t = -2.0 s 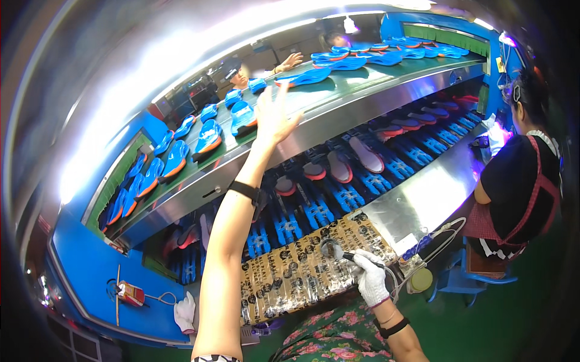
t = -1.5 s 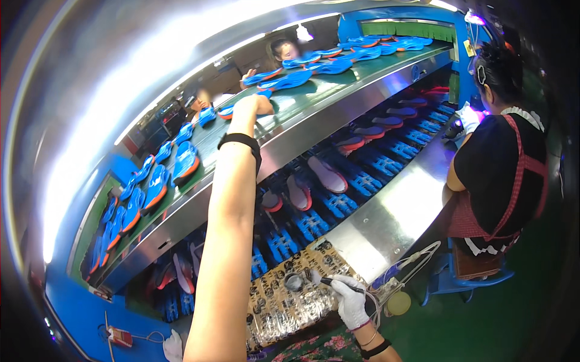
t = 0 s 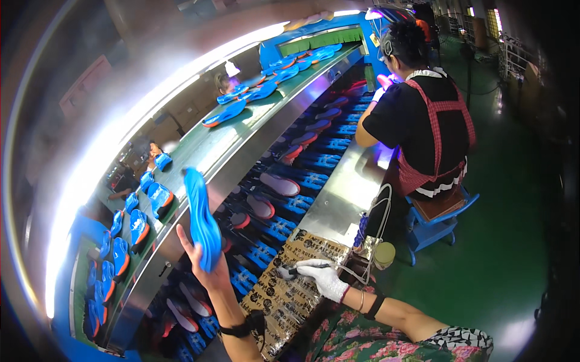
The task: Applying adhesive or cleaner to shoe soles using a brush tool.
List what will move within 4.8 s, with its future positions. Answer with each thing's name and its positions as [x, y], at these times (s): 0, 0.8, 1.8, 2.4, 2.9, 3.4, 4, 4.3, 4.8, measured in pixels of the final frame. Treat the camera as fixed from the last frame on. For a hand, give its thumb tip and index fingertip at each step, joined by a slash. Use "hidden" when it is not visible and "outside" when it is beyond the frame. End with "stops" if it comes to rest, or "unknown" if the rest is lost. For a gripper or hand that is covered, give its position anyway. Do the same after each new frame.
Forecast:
glue brush with feed tube: [295, 271] [276, 280] [273, 296] [280, 304] [282, 323] [287, 318] [291, 329] [295, 339] [295, 331]
blue shoe sole with orange edge: [203, 220] [299, 312] [289, 314] [282, 316] [270, 309] [260, 310] [260, 309] [265, 309] [271, 306]
left hand: [193, 249]/[179, 225] [274, 314]/[298, 299] [261, 318]/[281, 297] [249, 320]/[273, 299] [245, 315]/[286, 306] [236, 315]/[271, 301] [231, 310]/[264, 293] [233, 307]/[268, 292] [242, 296]/[278, 287]
right hand: [301, 269]/[297, 265] [287, 283]/[281, 274] [289, 310]/[281, 304] [295, 313]/[286, 308] [297, 332]/[287, 329] [302, 327]/[294, 323] [304, 332]/[300, 329] [309, 342]/[303, 338] [305, 333]/[301, 329]

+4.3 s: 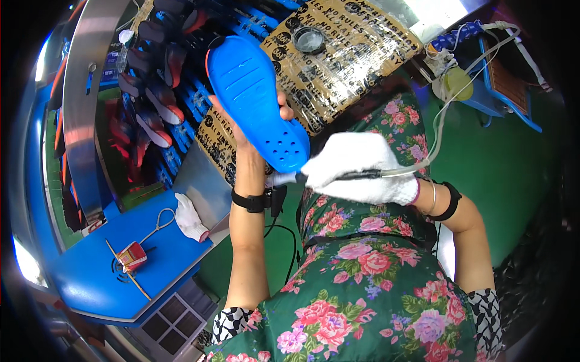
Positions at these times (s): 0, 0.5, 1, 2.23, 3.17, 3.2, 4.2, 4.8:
glue brush with feed tube: [302, 177] [304, 158] [318, 116] [271, 87] [285, 116] [285, 113] [293, 149] [291, 138]
blue shoe sole with orange edge: [256, 104] [270, 97] [260, 139] [287, 119] [242, 96] [241, 93] [254, 71] [266, 58]
left hand: [204, 103]/[267, 72] [223, 80]/[284, 66] [219, 152]/[252, 125] [262, 135]/[301, 105] [222, 116]/[275, 70] [219, 116]/[272, 69] [209, 97]/[280, 57] [221, 80]/[288, 56]
right hand: [324, 188]/[318, 182] [320, 164]/[314, 157] [333, 114]/[328, 105] [301, 124]/[285, 109] [308, 148]/[298, 135] [310, 141]/[300, 127] [313, 171]/[304, 166] [314, 150]/[310, 139]

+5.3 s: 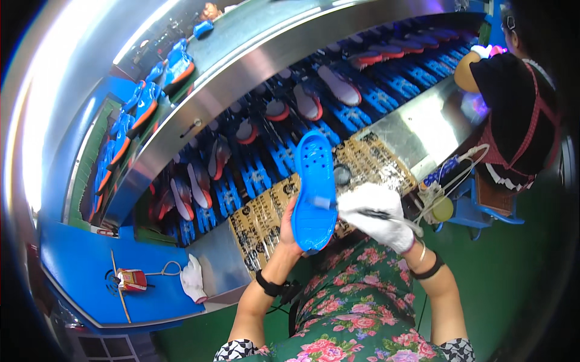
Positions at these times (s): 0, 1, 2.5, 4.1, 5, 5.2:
glue brush with feed tube: [336, 206] [368, 189] [351, 193] [324, 215] [335, 211] [328, 236]
blue shoe sole with orange edge: [315, 192] [218, 52] stops
blue shoe sole with orange edge: hidden outside [257, 10] [333, 214] [316, 220] [316, 214]
left hand: [292, 195]/[320, 191] [326, 2]/outside [232, 30]/[230, 19] [300, 219]/[331, 202] [282, 213]/[320, 203] [280, 210]/[326, 204]
right hand: [348, 215]/[346, 207] [379, 190]/[378, 182] [359, 193]/[357, 186] [335, 238]/[329, 226] [344, 237]/[341, 230] [343, 244]/[341, 238]

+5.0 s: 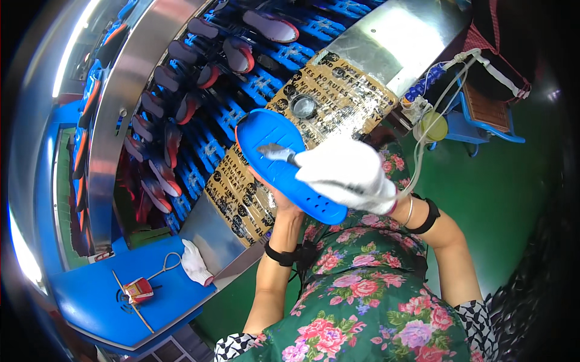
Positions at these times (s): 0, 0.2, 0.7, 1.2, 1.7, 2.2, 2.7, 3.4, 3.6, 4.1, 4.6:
glue brush with feed tube: [293, 157] [293, 190] [298, 174] [305, 191] [307, 200] [305, 196] [312, 163] [279, 159] [271, 141] [282, 172] [303, 156]
blue shoe sole with orange edge: [286, 167] [281, 162] [264, 152] [258, 152] [261, 149] [278, 147] [261, 175] [284, 175] [292, 175] [290, 166] [281, 151]
left hand: [247, 171]/[287, 146] [242, 170]/[291, 147] [228, 168]/[285, 145] [223, 165]/[270, 137] [217, 153]/[271, 125] [233, 136]/[291, 122] [231, 182]/[245, 160] [256, 188]/[304, 159] [265, 191]/[302, 162] [271, 179]/[305, 156] [264, 165]/[298, 137]
right hand: [313, 186]/[306, 179] [315, 194]/[309, 188] [314, 198]/[307, 192] [322, 197]/[318, 188] [321, 218]/[313, 213] [319, 209]/[314, 206] [327, 159]/[322, 151] [301, 172]/[294, 158] [298, 167]/[283, 154] [304, 184]/[299, 179] [314, 171]/[313, 163]

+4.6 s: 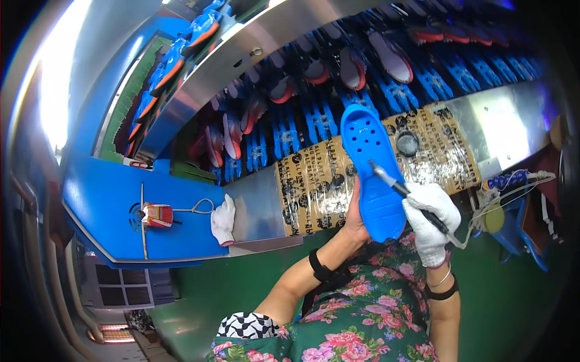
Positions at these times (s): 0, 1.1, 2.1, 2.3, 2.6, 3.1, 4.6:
glue brush with feed tube: [400, 188] [379, 215] [377, 225] [372, 235] [397, 203] [469, 190] [431, 172]
blue shoe sole with orange edge: [374, 172] [360, 153] [385, 164] [384, 163] [385, 155] [358, 122] outside
left hand: [354, 176]/[389, 168] [335, 154]/[385, 147] [350, 153]/[401, 162] [350, 156]/[402, 161] [351, 148]/[396, 157] [292, 151]/[375, 122] outside
right hand: [401, 205]/[405, 198] [383, 238]/[382, 230] [384, 248]/[378, 243] [384, 253]/[382, 245] [407, 217]/[410, 207] [472, 204]/[476, 195] [446, 177]/[444, 169]

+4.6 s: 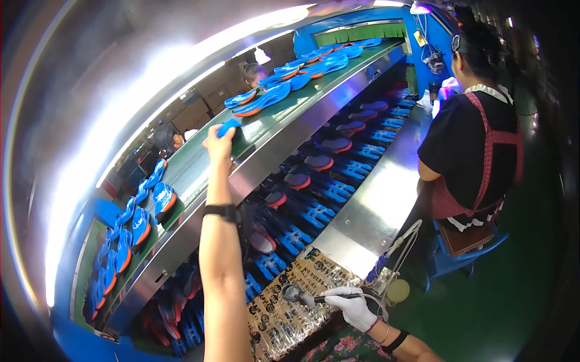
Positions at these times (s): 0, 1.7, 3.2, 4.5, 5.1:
glue brush with feed tube: [320, 300] [273, 316] [284, 339] [289, 352] [297, 332]
blue shoe sole with orange edge: [227, 129] [289, 329] [264, 319] [285, 319] [271, 340]
left hand: [247, 127]/[237, 123] [262, 329]/[285, 308] [241, 324]/[279, 319] [254, 303]/[297, 308] [244, 342]/[274, 334]
right hand: [334, 297]/[331, 292] [286, 331]/[279, 323] [294, 354]/[288, 348] [300, 361]/[295, 358] [307, 331]/[304, 327]

